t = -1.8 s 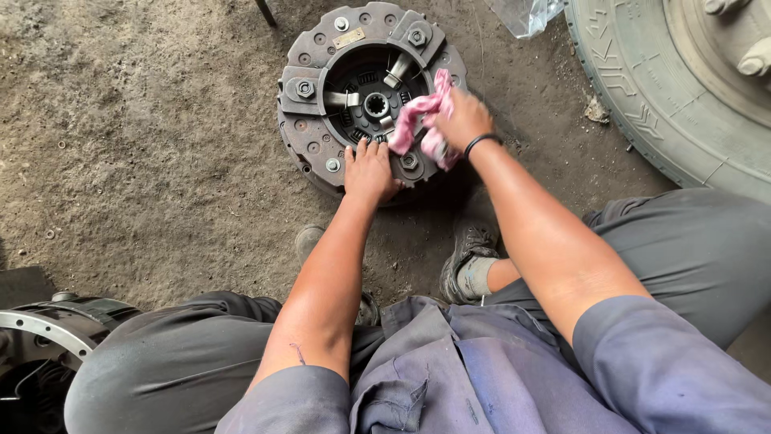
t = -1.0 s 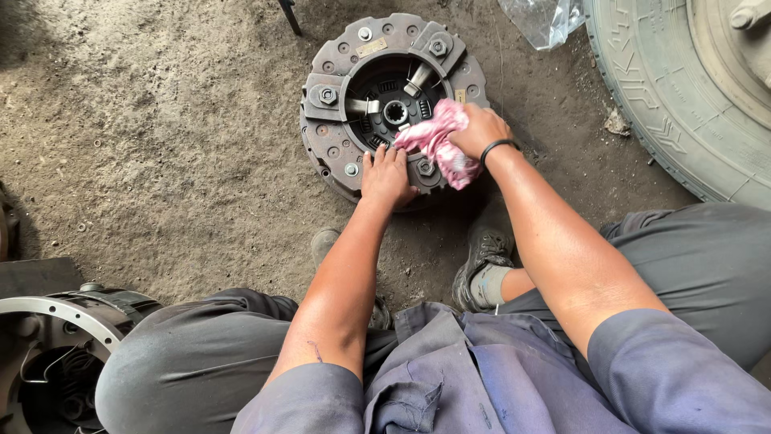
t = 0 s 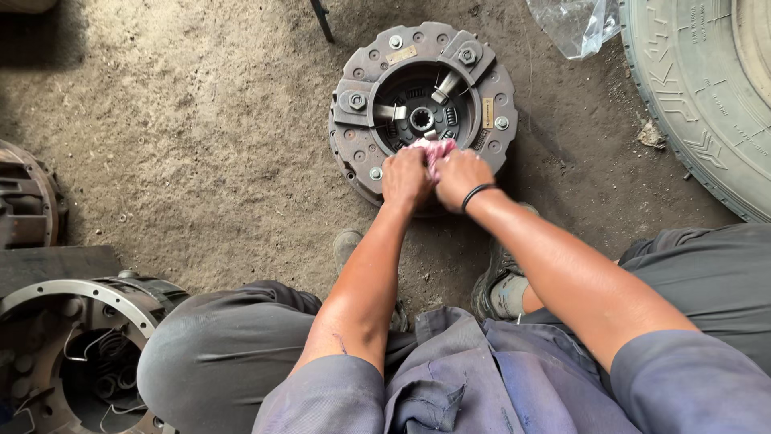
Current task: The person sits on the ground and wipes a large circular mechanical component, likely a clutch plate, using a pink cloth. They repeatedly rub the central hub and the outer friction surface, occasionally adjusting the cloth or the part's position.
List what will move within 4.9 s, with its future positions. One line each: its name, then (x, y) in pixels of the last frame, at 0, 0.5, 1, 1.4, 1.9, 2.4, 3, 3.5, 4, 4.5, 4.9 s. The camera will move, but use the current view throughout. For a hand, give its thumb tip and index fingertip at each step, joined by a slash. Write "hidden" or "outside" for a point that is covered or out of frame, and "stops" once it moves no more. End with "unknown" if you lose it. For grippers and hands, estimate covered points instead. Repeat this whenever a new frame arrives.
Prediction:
pink cloth: (435, 154) (431, 139) (421, 158) (419, 157) (472, 138) (464, 158) (461, 155) (467, 139) (447, 170) (436, 128) (487, 117)
left hand: (422, 163)/(422, 156) (405, 150)/(399, 146) (398, 150)/(393, 157) (400, 153)/(395, 157) (417, 171)/(400, 160) (439, 192)/(415, 156) (449, 203)/(422, 157) (447, 200)/(422, 157) (436, 182)/(424, 143) (414, 119)/(421, 122) (418, 160)/(406, 151)
right hand: (448, 178)/(449, 174) (447, 155)/(447, 140) (422, 195)/(423, 189) (424, 194)/(424, 188) (495, 151)/(503, 137) (467, 173)/(473, 161) (460, 171)/(471, 163) (472, 157)/(482, 145) (439, 181)/(449, 174) (427, 155)/(423, 142) (485, 143)/(502, 118)

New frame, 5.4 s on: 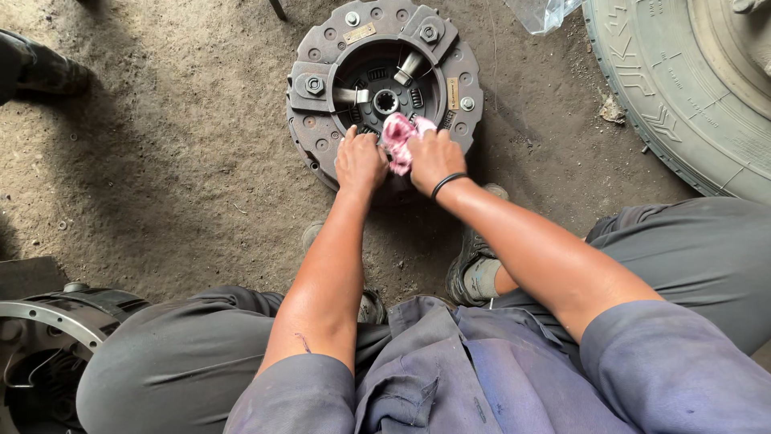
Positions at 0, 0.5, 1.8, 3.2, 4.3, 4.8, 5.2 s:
pink cloth: (402, 137) (394, 148) (414, 166) (417, 162) (430, 119) (445, 73) (432, 103)
left hand: (379, 146)/(374, 146) (390, 148)/(388, 143) (401, 160)/(398, 150) (401, 134)/(390, 128) (420, 196)/(399, 135) stops
right hand: (419, 157)/(418, 148) (397, 164)/(405, 157) (413, 176)/(415, 164) (414, 164)/(415, 156) (431, 132)/(434, 116) (442, 86)/(475, 37) (429, 112)/(435, 98)

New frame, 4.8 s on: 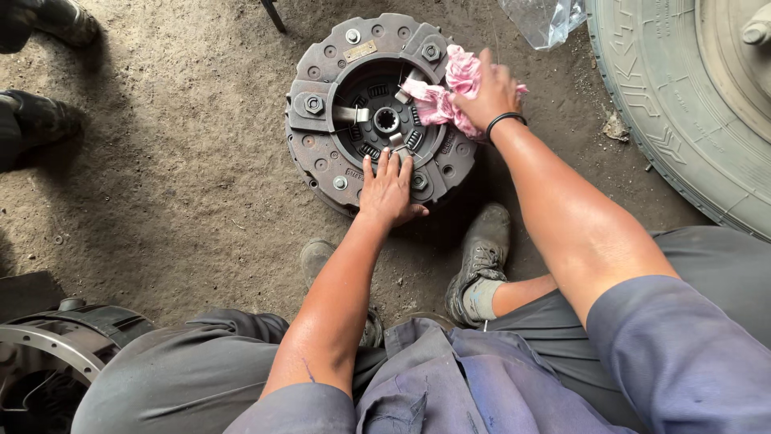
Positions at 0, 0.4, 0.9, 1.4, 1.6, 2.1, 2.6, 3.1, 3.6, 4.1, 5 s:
pink cloth: (453, 87) (439, 117) (455, 81) (459, 91) (448, 105) (426, 111) (436, 130) (464, 107) (440, 148) stops
handful of dark metal bolts: hidden hidden hidden hidden hidden hidden hidden hidden hidden (308, 61) (291, 67)
left hand: (427, 215)/(406, 154) (426, 216)/(406, 157) (426, 216)/(407, 158) (428, 215)/(408, 156) (426, 215)/(408, 157) (428, 213)/(410, 154) (431, 171)/(395, 131) (246, 23)/outside (239, 9)/outside (249, 60)/(270, 5) (245, 45)/(273, 5)
right hand: (450, 100)/(485, 51) (436, 125)/(443, 111) (461, 110)/(458, 96) (458, 104)/(472, 99) (449, 120)/(453, 113) (442, 135)/(442, 120) (441, 154)/(446, 137) (460, 140)/(468, 118) (445, 168)/(448, 138) (446, 162)/(453, 138) (443, 160)/(452, 140)

